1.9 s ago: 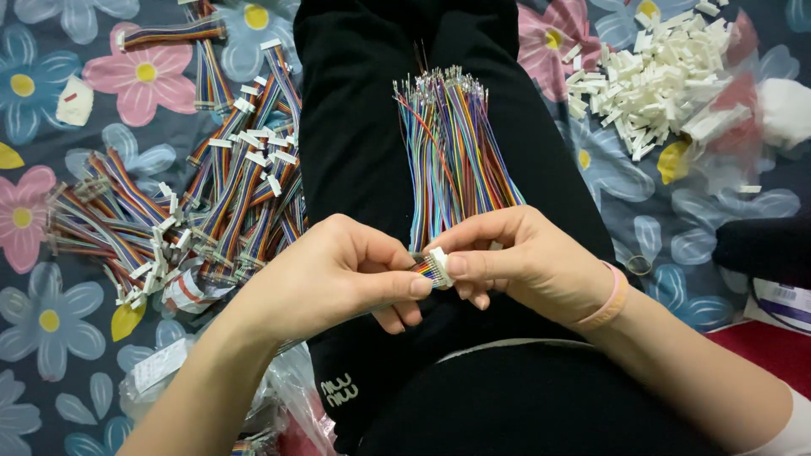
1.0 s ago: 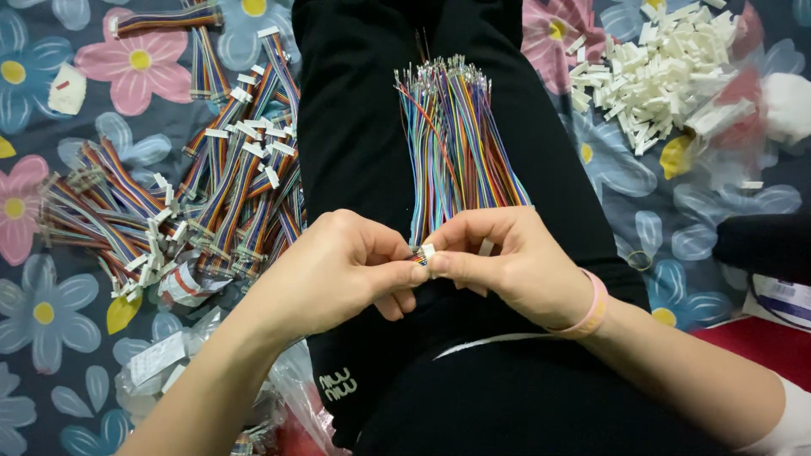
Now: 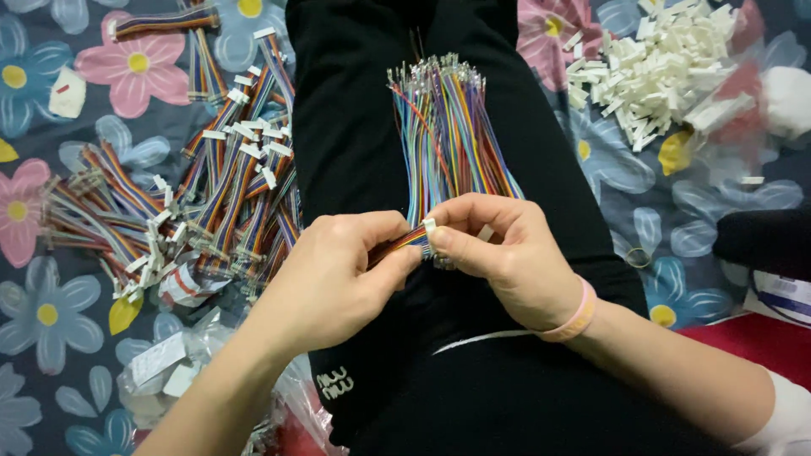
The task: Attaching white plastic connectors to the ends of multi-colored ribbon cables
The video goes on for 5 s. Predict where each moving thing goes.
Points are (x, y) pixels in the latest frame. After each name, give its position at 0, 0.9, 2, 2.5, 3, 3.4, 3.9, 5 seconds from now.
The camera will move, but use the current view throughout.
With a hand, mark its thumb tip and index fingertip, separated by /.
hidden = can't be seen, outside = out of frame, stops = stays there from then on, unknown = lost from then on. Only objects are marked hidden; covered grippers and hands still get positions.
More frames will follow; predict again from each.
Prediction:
rainbow ribbon cable: (395, 246) (270, 171) stops
white plastic connector: (430, 231) (301, 153) stops
rainbow ribbon cable: hidden hidden (432, 145) (408, 190) (428, 268) (424, 300) (429, 309) (420, 299)
left hand: (422, 252)/(387, 278) (478, 227)/(453, 207) (488, 261)/(505, 228) (405, 164)/(427, 151) (453, 213)/(470, 232) (478, 254)/(487, 259) (473, 249)/(472, 271) (461, 242)/(467, 262)
right hand: (431, 237)/(428, 233) (529, 170)/(536, 205) (486, 257)/(495, 285) (461, 280)/(463, 293) (482, 201)/(460, 217) (468, 200)/(455, 225) (463, 210)/(454, 226) (458, 214)/(441, 229)

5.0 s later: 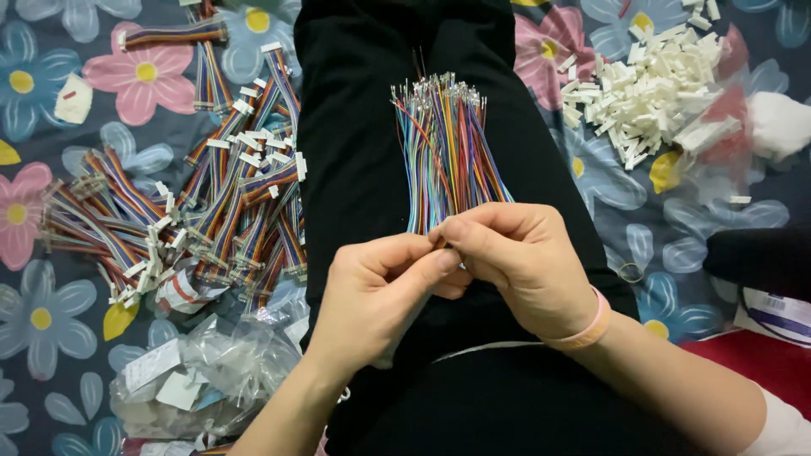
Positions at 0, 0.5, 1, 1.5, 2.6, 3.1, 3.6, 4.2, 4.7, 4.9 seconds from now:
rainbow ribbon cable: (412, 310) (430, 261) (433, 270) (455, 275) (381, 289) (383, 286) (378, 284) (376, 285) (430, 254) (430, 250)
white plastic connector: hidden (448, 238) (446, 246) (444, 253) (465, 246) (464, 244) (462, 241) (457, 242) (451, 251) (444, 242)
left hand: (452, 256)/(459, 275) (436, 275)/(451, 271) (437, 285)/(453, 287) (458, 282)/(475, 287) (448, 274)/(448, 287) (449, 269)/(449, 284) (447, 262)/(446, 281) (446, 267)/(440, 283) (444, 269)/(432, 285) (441, 265)/(430, 287)
right hand: (451, 228)/(433, 243) (454, 245)/(430, 182) (455, 275)/(426, 264) (453, 250)/(434, 248) (471, 247)/(453, 241) (469, 248)/(448, 242) (470, 241)/(450, 236) (466, 244)/(445, 234) (459, 253)/(446, 248) (448, 254)/(440, 247)

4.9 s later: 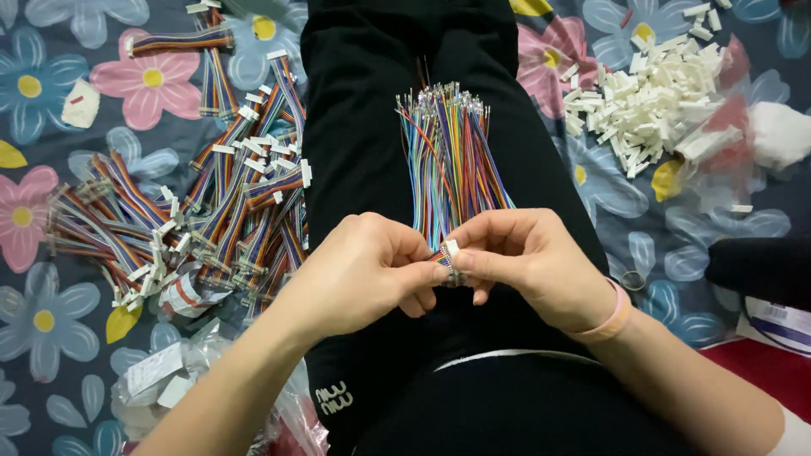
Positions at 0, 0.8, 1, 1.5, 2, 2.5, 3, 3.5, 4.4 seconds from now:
rainbow ribbon cable: (437, 260) (436, 247) (420, 251) (296, 186) (231, 173) (262, 161) stops
white plastic connector: (451, 252) (451, 245) (450, 241) (325, 151) (235, 129) (276, 104) stops
handful of white connectors: hidden hidden hidden hidden hidden (631, 100) (642, 117) (567, 254) (516, 263)
rainbow ribbon cable: hidden hidden hidden hidden hidden hidden hidden (483, 167) (405, 176)
left hand: (447, 274)/(436, 295) (441, 266)/(429, 289) (430, 262)/(410, 280) (349, 188)/(348, 190) (254, 156)/(233, 157) (295, 167)/(273, 124) (484, 246)/(459, 231) (442, 225)/(439, 240) (460, 225)/(471, 214)
right hand: (453, 262)/(446, 255) (451, 256)/(447, 252) (448, 251)/(443, 245) (462, 230)/(438, 205) (666, 87)/(663, 70) (606, 99)/(614, 102) (654, 93)/(648, 86) (530, 221)/(501, 235) (449, 265)/(471, 288)

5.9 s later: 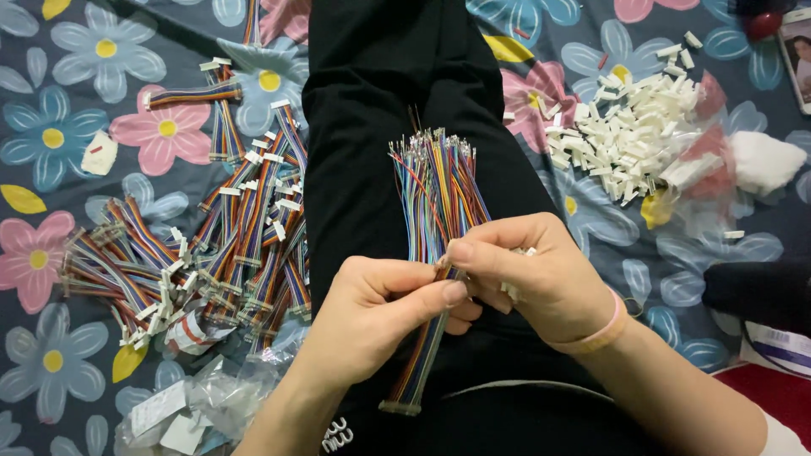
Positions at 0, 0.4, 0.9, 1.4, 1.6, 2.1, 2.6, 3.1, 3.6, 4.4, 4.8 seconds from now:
handful of white connectors: (517, 275) (514, 284) (509, 285) (507, 285) (500, 286) (489, 292) (506, 300) (510, 289) (509, 288) (504, 289) (498, 288)
rainbow ribbon cable: (426, 339) (426, 337) (410, 329) (407, 316) (398, 324) (415, 342) (397, 349) (379, 341) (373, 338) (429, 307) (428, 303)
white plastic connector: hidden hidden hidden hidden hidden (444, 276) (444, 303) (457, 302) (454, 300) (449, 304) (445, 296)
left hand: (461, 292)/(472, 306) (464, 297)/(479, 301) (453, 284)/(456, 301) (435, 274)/(446, 294) (429, 282)/(446, 289) (451, 321)/(460, 332) (450, 337)/(459, 344) (441, 322)/(434, 342) (440, 320)/(431, 337) (440, 322)/(433, 336) (440, 315)/(430, 335)
right hand: (453, 247)/(459, 281) (454, 247)/(468, 286) (472, 226)/(430, 265) (478, 245)/(425, 246) (474, 259)/(424, 237) (443, 281)/(428, 269) (451, 306)/(443, 312) (461, 304)/(449, 300) (462, 302)/(448, 297) (454, 303)/(447, 297) (446, 301)/(442, 299)

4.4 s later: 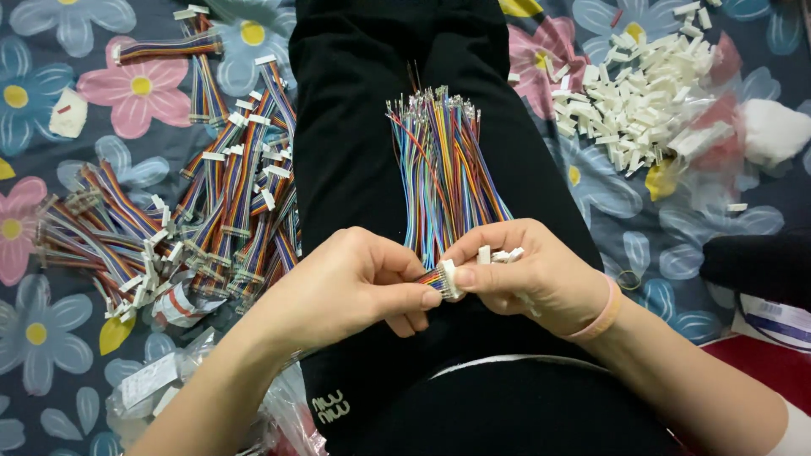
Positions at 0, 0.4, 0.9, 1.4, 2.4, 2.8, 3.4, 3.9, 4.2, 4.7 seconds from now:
handful of white connectors: (507, 263) (500, 262) (494, 267) (493, 255) (488, 262) (500, 253) (507, 251) (504, 252) (507, 237) (574, 235)
rainbow ribbon cable: (428, 282) (427, 278) (425, 281) (422, 266) (418, 270) (352, 268) (349, 263) (353, 267) (336, 247) (249, 184)
white plastic connector: (449, 279) (444, 271) (440, 272) (442, 256) (437, 263) (448, 247) (453, 240) (449, 243) (426, 235) hidden
left hand: (439, 298)/(431, 312) (439, 290)/(428, 312) (427, 293)/(416, 322) (430, 282)/(418, 306) (418, 267)/(406, 308) (419, 271)/(411, 269) (427, 268)/(434, 252) (426, 263)/(436, 249) (389, 242)/(397, 231) (496, 267)/(457, 257)
right hand: (454, 278)/(446, 272) (446, 276)/(441, 273) (439, 279)/(438, 274) (441, 263)/(440, 260) (435, 268)/(435, 268) (450, 249)/(447, 247) (454, 244)/(448, 246) (452, 245)/(448, 245) (462, 232)/(453, 233) (536, 183)/(516, 198)

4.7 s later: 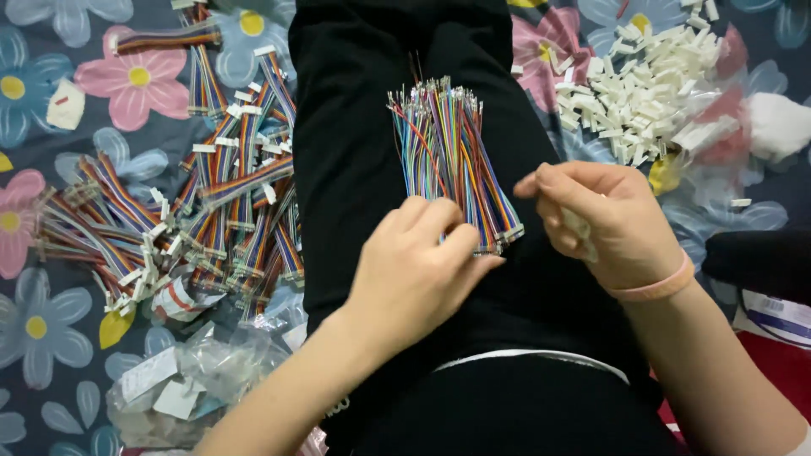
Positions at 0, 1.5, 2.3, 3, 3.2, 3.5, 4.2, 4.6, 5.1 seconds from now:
handful of white connectors: (577, 231) (506, 296) (534, 233) (532, 270) (527, 273) (520, 273) (514, 269) (514, 271) (517, 264)
rainbow ribbon cable: hidden (397, 225) (426, 302) (423, 293) (424, 289) (421, 289) (414, 288) (419, 291) (409, 312)
left hand: (497, 262)/(458, 252) (377, 157)/(402, 151) (473, 259)/(478, 269) (461, 249)/(472, 259) (456, 246)/(469, 259) (455, 246)/(469, 259) (449, 246)/(460, 257) (451, 250)/(467, 254) (455, 282)/(467, 290)
right hand: (538, 177)/(517, 192) (448, 315)/(449, 329) (468, 216)/(455, 231) (470, 211)/(441, 232) (469, 208)/(442, 224) (467, 207)/(445, 228) (468, 209)/(432, 222) (462, 212)/(455, 239) (470, 234)/(452, 227)

